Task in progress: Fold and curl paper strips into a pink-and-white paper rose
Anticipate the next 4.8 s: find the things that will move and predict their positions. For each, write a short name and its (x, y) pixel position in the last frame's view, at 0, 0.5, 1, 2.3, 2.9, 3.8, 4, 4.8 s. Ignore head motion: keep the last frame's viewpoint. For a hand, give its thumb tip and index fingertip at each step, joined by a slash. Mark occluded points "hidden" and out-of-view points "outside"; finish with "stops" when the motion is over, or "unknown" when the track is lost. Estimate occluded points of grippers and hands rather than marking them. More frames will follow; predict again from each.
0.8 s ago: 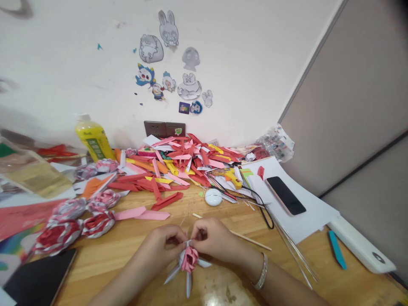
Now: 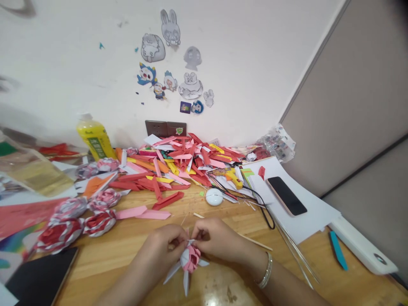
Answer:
pink-and-white paper rose: (190, 257) (186, 255) (185, 247) (184, 245) (193, 238) (194, 233) stops
left hand: (186, 240)/(186, 249) (193, 237)/(186, 240) (188, 225)/(181, 236) (185, 222)/(182, 232) (187, 223)/(185, 232) (187, 232)/(195, 224) (186, 233)/(192, 228) (185, 234)/(191, 235)
right hand: (191, 246)/(191, 247) (190, 243)/(185, 243) (187, 239)/(178, 239) (190, 233)/(181, 237) (194, 225)/(194, 221) (194, 224)/(191, 224) (193, 225)/(191, 230) (194, 230)/(189, 229)

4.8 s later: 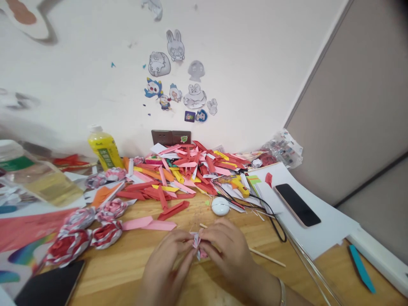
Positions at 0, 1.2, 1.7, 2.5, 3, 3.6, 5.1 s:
pink-and-white paper rose: (199, 247) (199, 249) (200, 261) (198, 270) stops
left hand: (192, 248)/(198, 249) (193, 244)/(196, 252) (198, 249)/(195, 260) (200, 255)/(194, 252) (201, 254)/(192, 258) (196, 253)/(194, 264) (198, 249)/(189, 253)
right hand: (201, 244)/(196, 243) (201, 244)/(198, 246) (196, 252)/(204, 255) (199, 256)/(200, 250) (200, 257)/(195, 254) (198, 257)/(197, 258) (212, 260)/(187, 262)

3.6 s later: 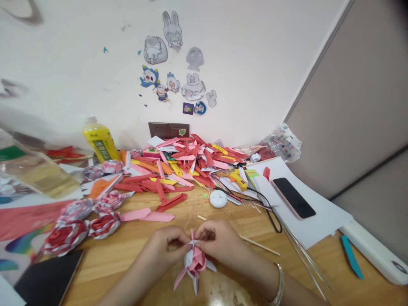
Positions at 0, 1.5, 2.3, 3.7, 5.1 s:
pink-and-white paper rose: (195, 258) (194, 259) (193, 259) (197, 247) (194, 259)
left hand: (193, 243)/(192, 253) (195, 239)/(186, 243) (192, 234)/(183, 239) (197, 234)/(192, 231) (196, 246)/(190, 243)
right hand: (195, 246)/(194, 247) (209, 249)/(184, 251) (200, 246)/(183, 260) (199, 232)/(198, 229) (195, 243)/(199, 241)

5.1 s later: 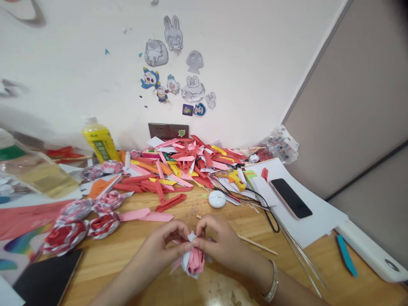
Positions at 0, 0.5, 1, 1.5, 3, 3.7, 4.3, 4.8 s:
pink-and-white paper rose: (193, 258) (194, 256) (190, 254) (191, 256) (191, 269) (193, 263) (194, 261) (194, 257)
left hand: (195, 245)/(189, 242) (194, 239)/(186, 244) (193, 237)/(188, 239) (193, 241)/(188, 248) (194, 240)/(183, 244) (195, 234)/(184, 241) stops
right hand: (194, 242)/(197, 241) (194, 240)/(198, 241) (191, 242)/(193, 237) (193, 245)/(190, 240) (190, 254)/(185, 262) (204, 247)/(183, 260) (199, 243)/(185, 254) (197, 246)/(185, 249)

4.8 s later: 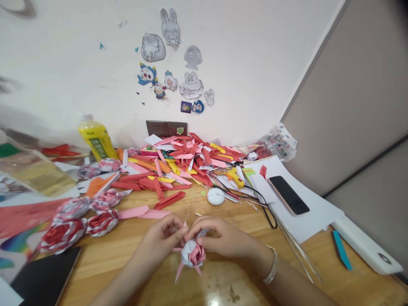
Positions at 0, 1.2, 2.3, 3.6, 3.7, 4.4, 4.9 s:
pink-and-white paper rose: (193, 253) (194, 242) (194, 240) (193, 254) (193, 254) (190, 254) (190, 254)
left hand: (194, 228)/(183, 234) (194, 231)/(192, 228) (190, 234)/(192, 244) (195, 231)/(187, 237) (194, 231)/(186, 238) (193, 237)/(188, 238) (192, 239)/(189, 242)
right hand: (196, 242)/(184, 246) (196, 228)/(194, 220) (193, 231)/(193, 232) (191, 237)/(197, 233) (191, 236)/(198, 234) (194, 242)/(195, 235) (195, 241)/(191, 239)

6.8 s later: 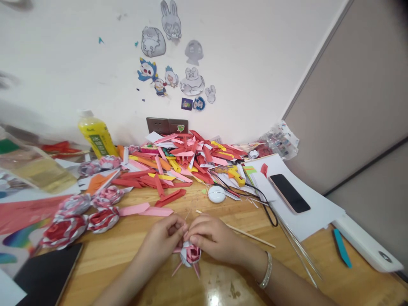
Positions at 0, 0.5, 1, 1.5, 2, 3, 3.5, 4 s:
pink-and-white paper rose: (191, 253) (192, 254) (195, 233) (195, 234) (196, 234) (192, 244) (191, 244) (192, 250)
left hand: (194, 225)/(186, 232) (195, 226)/(185, 233) (188, 218)/(185, 221) (189, 226)/(196, 212) (189, 225)/(192, 217) (191, 231)/(188, 233) (191, 231)/(189, 234) (197, 230)/(187, 236)
right hand: (189, 239)/(185, 250) (192, 237)/(183, 250) (197, 218)/(196, 213) (197, 223)/(194, 215) (199, 222)/(198, 216) (193, 232)/(194, 233) (194, 231)/(194, 232) (194, 236)/(198, 234)

